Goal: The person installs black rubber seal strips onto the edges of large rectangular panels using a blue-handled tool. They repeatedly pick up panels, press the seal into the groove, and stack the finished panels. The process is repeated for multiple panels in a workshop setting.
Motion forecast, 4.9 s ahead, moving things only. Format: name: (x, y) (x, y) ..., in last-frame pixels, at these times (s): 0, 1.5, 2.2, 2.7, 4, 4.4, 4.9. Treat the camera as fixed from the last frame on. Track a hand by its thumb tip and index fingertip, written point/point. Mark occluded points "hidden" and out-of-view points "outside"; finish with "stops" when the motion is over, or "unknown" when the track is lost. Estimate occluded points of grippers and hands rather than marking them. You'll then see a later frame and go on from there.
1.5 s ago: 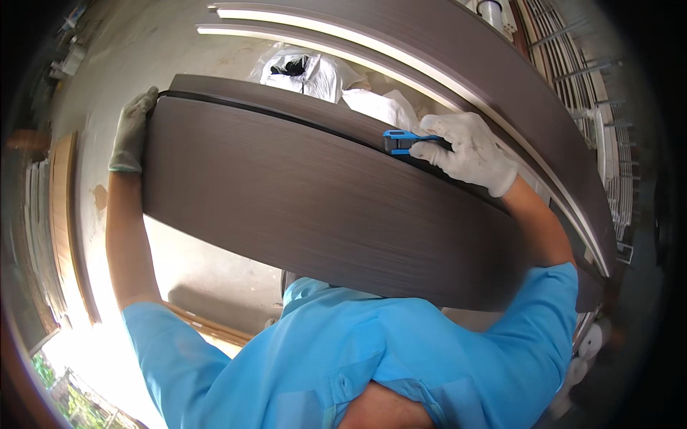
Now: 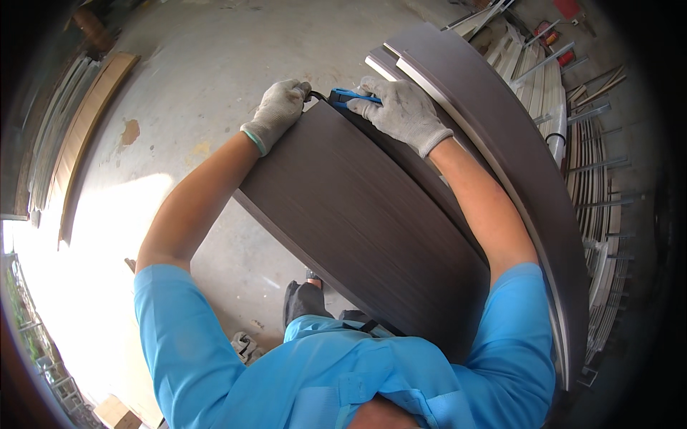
long dark brown wood-grain panel: (419, 252) (419, 252) (438, 290) (497, 339) (437, 274) stops
blue utility knife: (356, 99) (523, 300) (459, 209) (464, 294) (507, 370) (528, 392) (528, 386)
long black rubber seal strip: (413, 184) (480, 281) (480, 281) (480, 281) (529, 338) (520, 316) (535, 339)
left hand: (306, 85)/(304, 97) (272, 75)/(265, 82) (284, 104)/(286, 103) (365, 162)/(373, 139) (531, 332)/(530, 332) (518, 302)/(516, 300) (537, 339)/(535, 338)
right hand: (352, 107)/(362, 93) (518, 305)/(523, 297) (457, 218)/(466, 210) (466, 299)/(481, 291) (502, 371)/(515, 374) (524, 389)/(530, 392) (524, 387)/(531, 390)

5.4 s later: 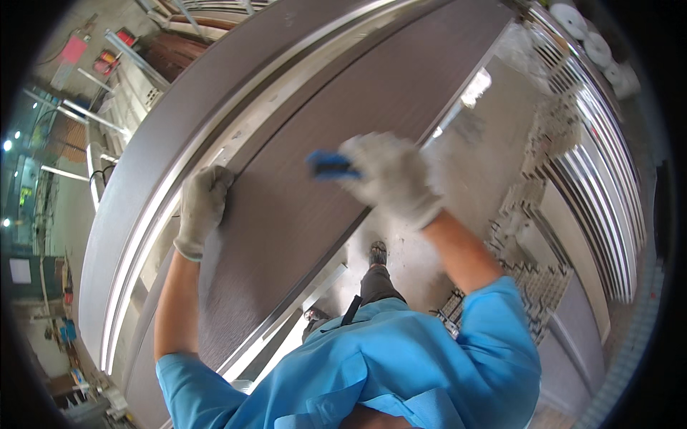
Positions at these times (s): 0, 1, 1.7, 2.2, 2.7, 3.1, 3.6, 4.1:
long dark brown wood-grain panel: (284, 209) (284, 209) (366, 186) (322, 227) (305, 240) (303, 230) (229, 210) (147, 397)
blue utility knife: (336, 166) (411, 79) (445, 70) (437, 72) (438, 73) (434, 75) (310, 276) outside
long black rubber seal strip: (263, 145) (383, 44) (274, 189) (257, 153) (243, 173) (234, 203) hidden hidden
left hand: (230, 172)/(232, 175) (372, 49)/(368, 50) (389, 52)/(391, 54) (205, 235)/(196, 232) (183, 264)/(177, 268) (198, 252)/(189, 255) (274, 349)/(251, 316) outside
right hand: (337, 172)/(355, 156) (410, 86)/(418, 71) (432, 82)/(435, 66) (426, 83)/(428, 69) (426, 82)/(429, 69) (425, 78)/(424, 67) (316, 294)/(294, 263) outside/(270, 426)

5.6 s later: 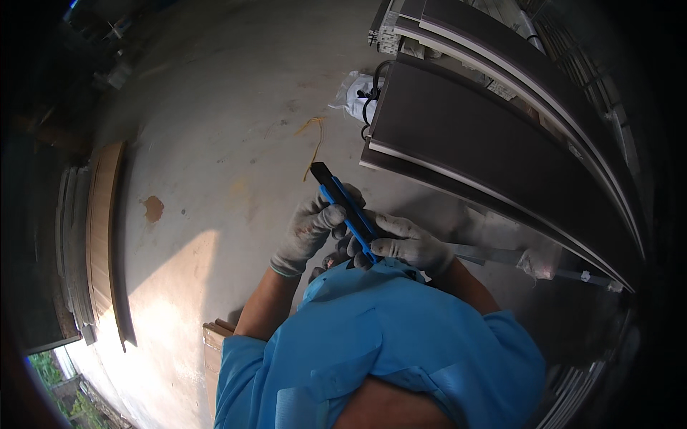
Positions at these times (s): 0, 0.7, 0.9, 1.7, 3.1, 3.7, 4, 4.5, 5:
long dark brown wood-grain panel: (505, 150) (505, 150) (505, 150) (505, 150) (505, 150) (505, 150) (505, 150) (551, 205) (560, 209)
blue utility knife: (346, 211) (350, 112) (346, 112) (362, 123) hidden hidden (635, 313) (588, 321) (615, 262)
long black rubber seal strip: (370, 97) (370, 97) (370, 97) (471, 78) hidden hidden hidden hidden hidden
short black rubber strip piece: hidden hidden hidden (347, 88) (572, 159) (609, 327) (631, 206) (602, 196) (556, 139)
left hand: (340, 211)/(353, 195) (342, 105)/(364, 117) (330, 104)/(350, 117) (343, 85)/(337, 102) unknown
right hand: (371, 240)/(349, 220) (355, 156)/(344, 139) (331, 140)/(333, 129) (352, 130)/(369, 132) (550, 220)/(575, 223) unknown

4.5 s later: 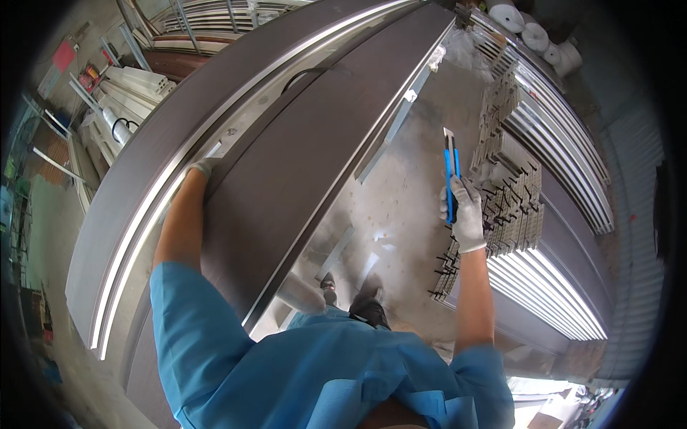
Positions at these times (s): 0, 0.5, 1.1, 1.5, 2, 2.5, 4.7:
long dark brown wood-grain panel: (284, 177) (286, 174) (290, 180) (316, 130) (335, 132) (368, 132) (568, 317)
blue utility knife: (452, 177) (383, 92) (224, 66) (231, 62) stops
long black rubber seal strip: hidden hidden (271, 132) (297, 94) (321, 100) (386, 103) (585, 302)
short black rubber strip piece: (301, 74) (181, 204) (182, 203) (181, 207) (196, 191) (233, 190) hidden
left hand: (222, 149)/(224, 149) (236, 142)/(228, 155) (241, 145)/(233, 165) (234, 146)/(217, 172) (257, 163)/(248, 189) (283, 239)/(262, 237) (548, 363)/(556, 343)
right hand: (453, 177)/(446, 181) (386, 94)/(376, 84) (226, 74)/(225, 60) (384, 95)/(393, 91) (399, 103)/(386, 111) (424, 138)/(397, 138) (595, 325)/(583, 311)

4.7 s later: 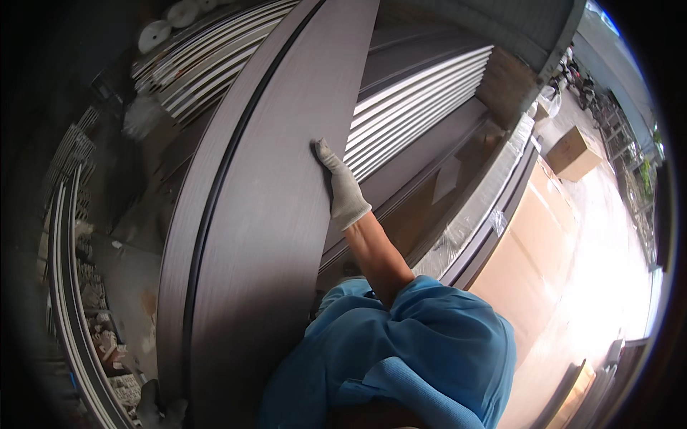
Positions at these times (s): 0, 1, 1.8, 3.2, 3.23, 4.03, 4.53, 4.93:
long dark brown wood-grain panel: (258, 225) (410, 124) (445, 99) (405, 157) (403, 159) (401, 171) (402, 171) (404, 163)
long black rubber seal strip: (209, 209) (390, 103) (438, 92) (398, 148) (396, 150) (396, 162) (393, 162) (398, 154)
left hand: (172, 398)/(154, 376) (284, 188)/(259, 198) (380, 148)/(351, 160) (379, 179)/(363, 183) (377, 183)/(362, 186) (370, 195)/(354, 196) (370, 213)/(364, 219) (365, 219)/(362, 225)
right hand: (320, 139)/(303, 153) (447, 134)/(436, 136) (459, 146)/(454, 154) (422, 177)/(428, 195) (420, 179)/(426, 196) (410, 193)/(418, 208) (406, 195)/(410, 205) (407, 197)/(411, 202)

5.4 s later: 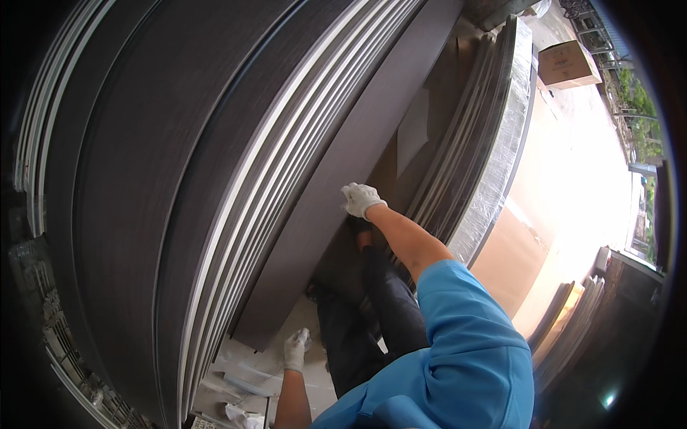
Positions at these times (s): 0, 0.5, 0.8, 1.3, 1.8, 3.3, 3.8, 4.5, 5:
long dark brown wood-grain panel: (338, 177) (339, 160) (349, 148) (342, 150) (364, 128) (407, 61) (404, 60) (340, 163) (340, 163)
long black rubber seal strip: (326, 157) (327, 150) (333, 142) (328, 144) (345, 124) (390, 55) (389, 57) hidden hidden
left hand: (304, 329)/(306, 330) (305, 340)/(306, 342) (304, 315)/(306, 318) (299, 317)/(300, 319) (330, 276)/(322, 269) outside outside outside (448, 185)/(429, 169)
right hand: (346, 205)/(347, 194) (340, 155)/(331, 136) (338, 156)/(331, 135) (346, 160)/(339, 139) (422, 238)/(427, 234) (416, 33)/(409, 25) (414, 36)/(406, 29) (459, 107)/(456, 108) (483, 81)/(478, 80)

